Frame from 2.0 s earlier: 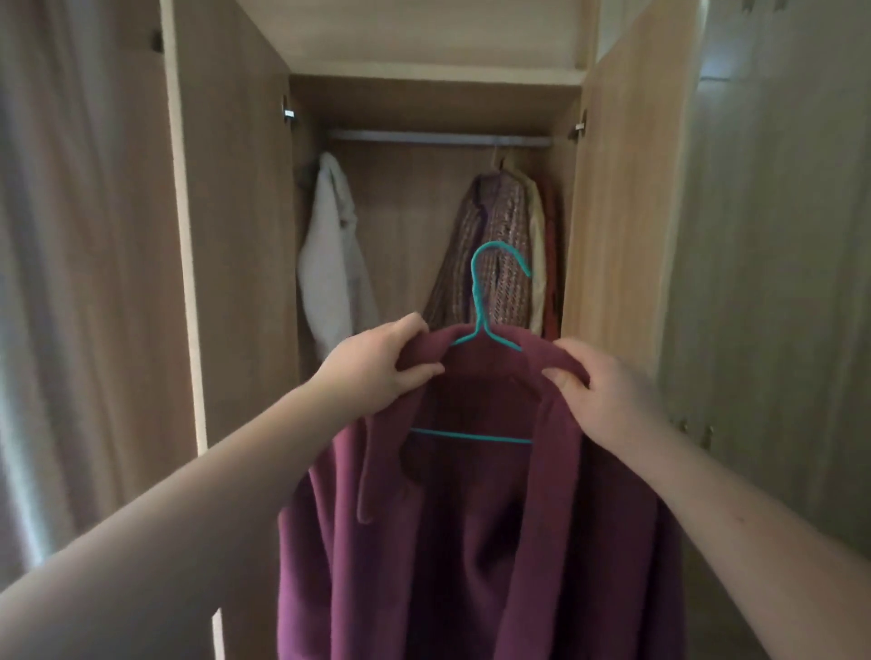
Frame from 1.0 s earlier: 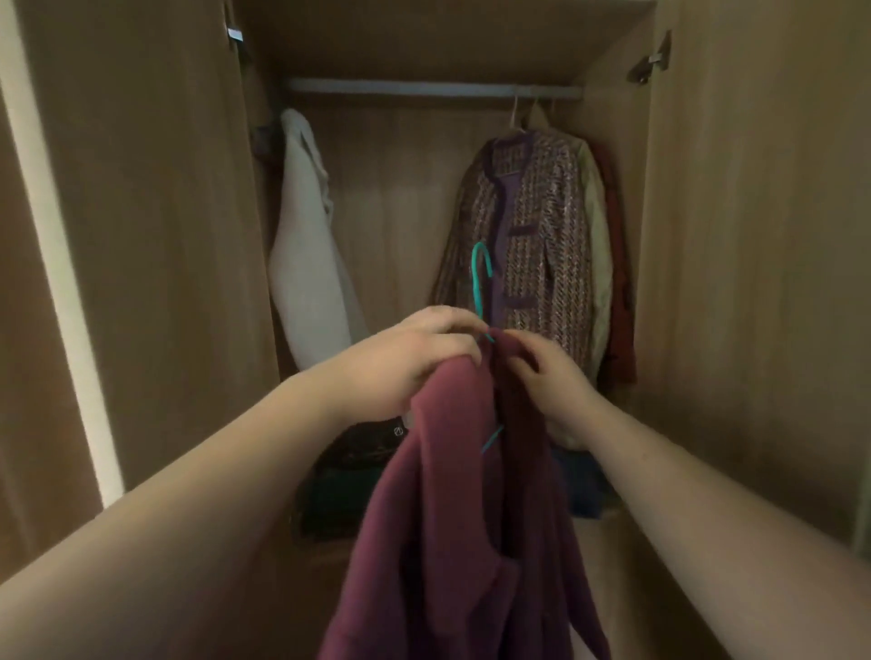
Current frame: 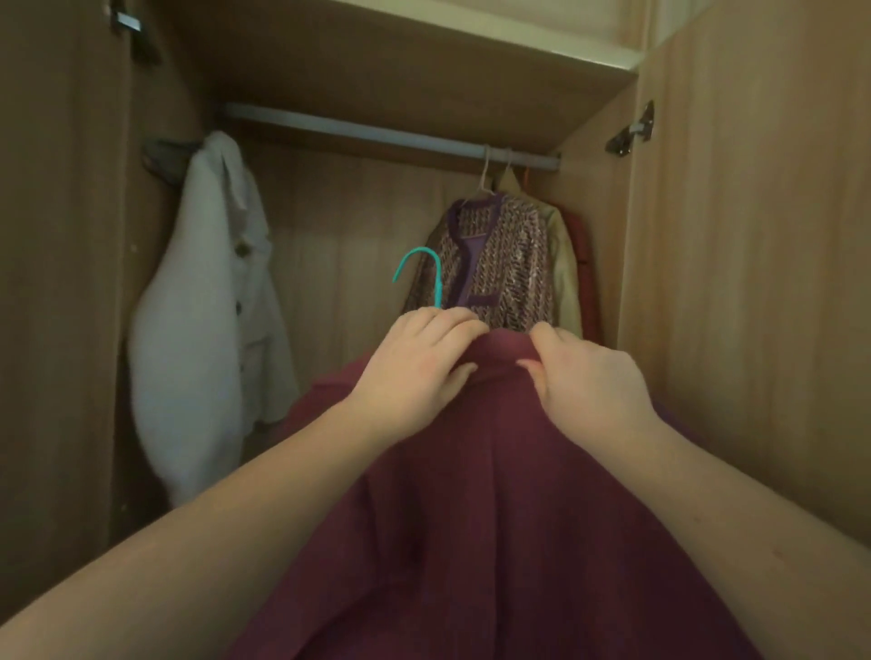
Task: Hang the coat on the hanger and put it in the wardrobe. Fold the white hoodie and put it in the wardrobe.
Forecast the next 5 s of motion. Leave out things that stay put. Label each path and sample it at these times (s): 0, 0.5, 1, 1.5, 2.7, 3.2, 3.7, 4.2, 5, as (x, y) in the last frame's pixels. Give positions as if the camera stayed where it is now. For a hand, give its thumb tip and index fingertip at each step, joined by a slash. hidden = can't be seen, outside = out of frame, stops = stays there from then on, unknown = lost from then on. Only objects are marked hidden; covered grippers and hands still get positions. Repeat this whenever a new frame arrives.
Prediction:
maroon coat: (490, 517) (451, 379) (437, 292) (443, 259) (476, 313) hidden hidden hidden hidden
teal clothes hanger: (433, 286) (461, 241) (420, 191) (414, 175) (444, 197) hidden hidden hidden hidden
left hand: (471, 364)/(478, 330) (405, 290)/(388, 283) (402, 229)/(399, 201) (455, 210)/(454, 179) (627, 379)/(653, 331) unknown
right hand: (520, 363)/(542, 354) (526, 294)/(544, 291) (490, 214)/(506, 208) (483, 171)/(497, 174) (707, 395)/(734, 346) unknown

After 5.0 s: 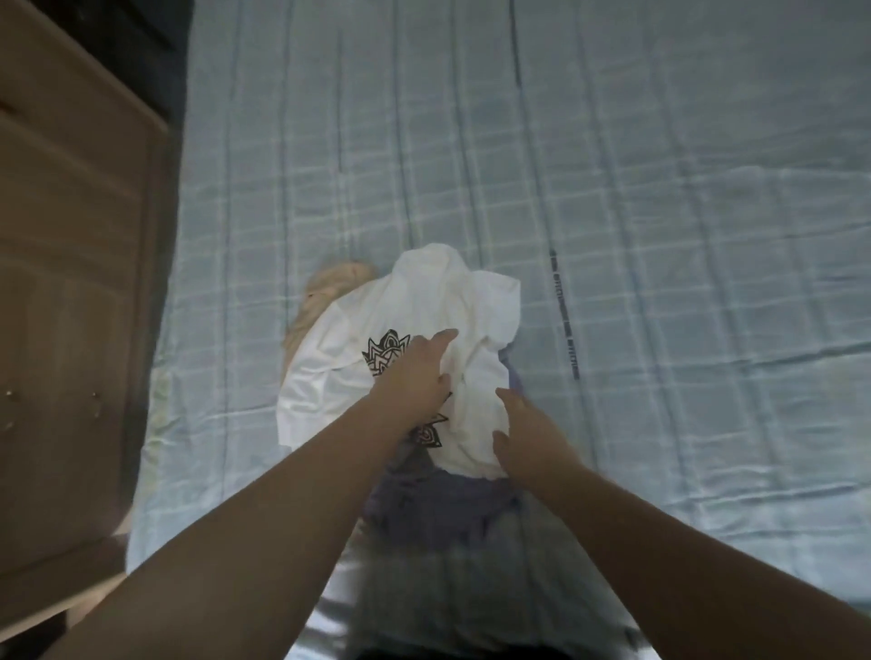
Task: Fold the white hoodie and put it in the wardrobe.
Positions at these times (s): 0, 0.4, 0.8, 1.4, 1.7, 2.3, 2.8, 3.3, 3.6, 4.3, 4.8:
white sweatshirt with mandala print: (408, 347) (411, 350) (422, 359) outside outside hidden hidden hidden hidden outside (782, 323)
left hand: (445, 375)/(451, 332) (455, 360)/(448, 345) (445, 363)/(453, 360) outside outside unknown
right hand: (496, 434)/(500, 390) (506, 411)/(506, 378) (508, 396)/(498, 342) outside unknown

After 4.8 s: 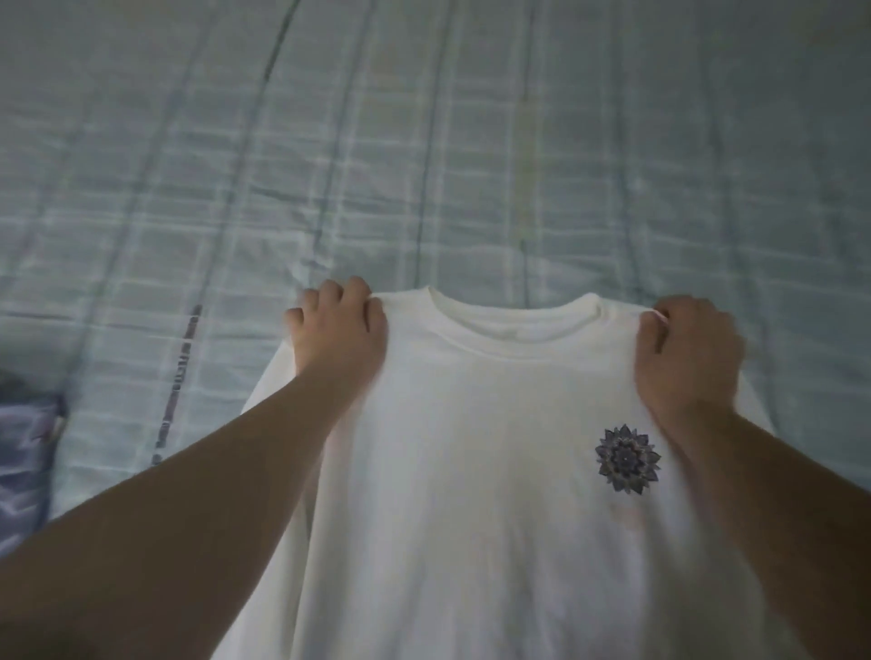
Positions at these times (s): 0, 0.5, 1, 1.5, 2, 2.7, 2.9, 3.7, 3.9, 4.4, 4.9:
white sweatshirt with mandala print: (504, 490) (500, 503) outside outside outside outside outside outside outside outside outside
left hand: (368, 303)/(361, 307) (373, 309)/(360, 301) (364, 507)/(359, 433) outside outside outside outside outside outside outside outside
right hand: (660, 314)/(666, 318) (651, 317)/(660, 313) (642, 527)/(656, 462) outside outside outside outside outside outside outside outside

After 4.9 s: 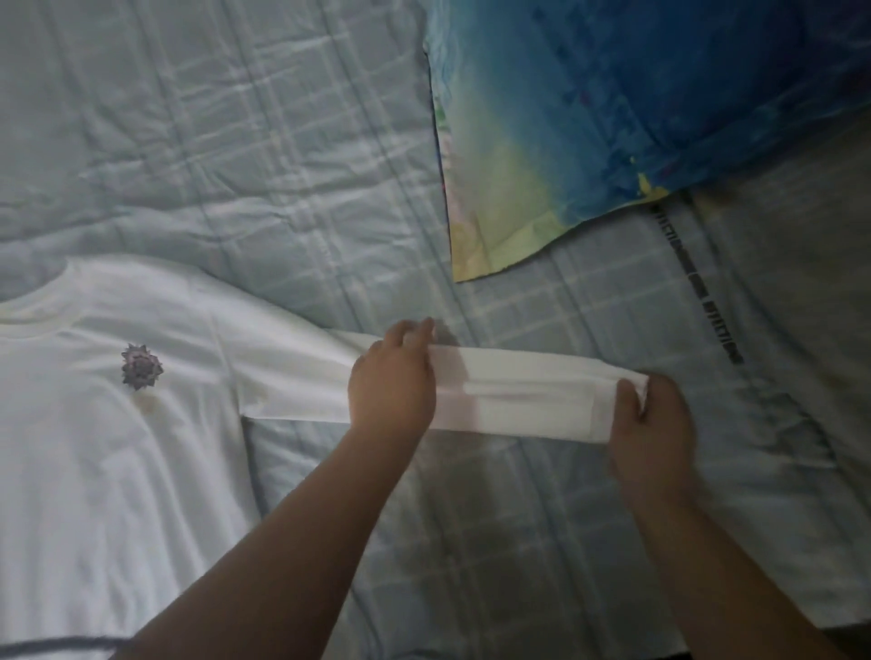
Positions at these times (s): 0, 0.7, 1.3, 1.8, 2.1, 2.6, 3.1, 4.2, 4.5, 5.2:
white sweatshirt with mandala print: (136, 442) (129, 422) (155, 410) (74, 469) (11, 522) (75, 489) (101, 477) outside outside outside
left hand: (424, 354)/(436, 325) (436, 326)/(440, 326) (462, 342)/(485, 303) (356, 359)/(373, 345) (119, 404)/(132, 381) outside outside outside outside outside
right hand: (631, 383)/(630, 386) (624, 383)/(630, 391) (635, 375)/(633, 391) (400, 392)/(391, 348) (150, 426)/(153, 370) outside/(7, 416) outside outside outside outside

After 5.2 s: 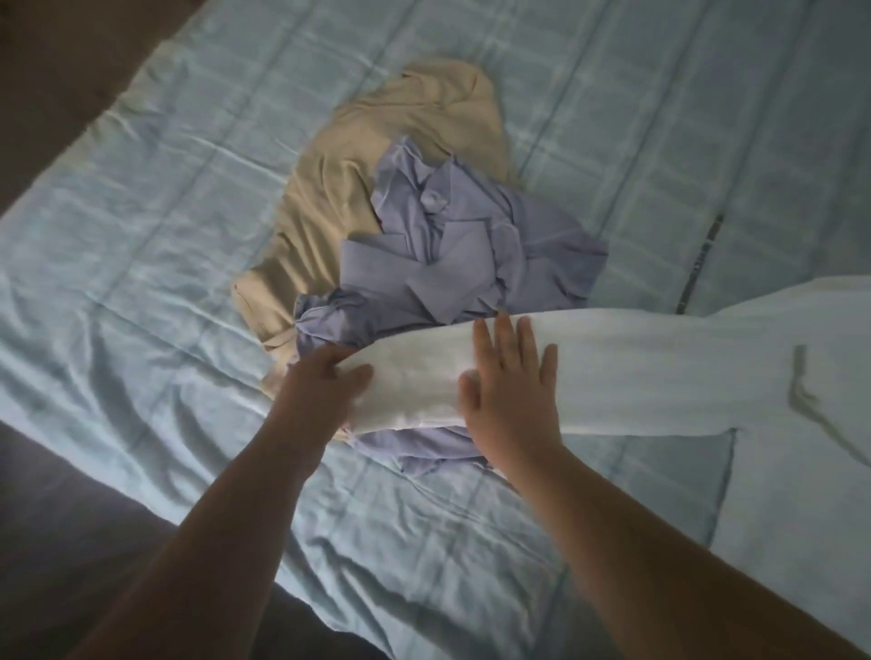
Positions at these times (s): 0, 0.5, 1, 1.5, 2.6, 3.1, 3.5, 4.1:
white sweatshirt with mandala print: (776, 435) outside outside outside outside outside outside outside
left hand: (373, 369)/(369, 357) (568, 391)/(596, 377) outside outside outside/(777, 645) outside outside outside
right hand: (472, 377)/(481, 329) (654, 388)/(629, 376) outside outside outside outside outside outside

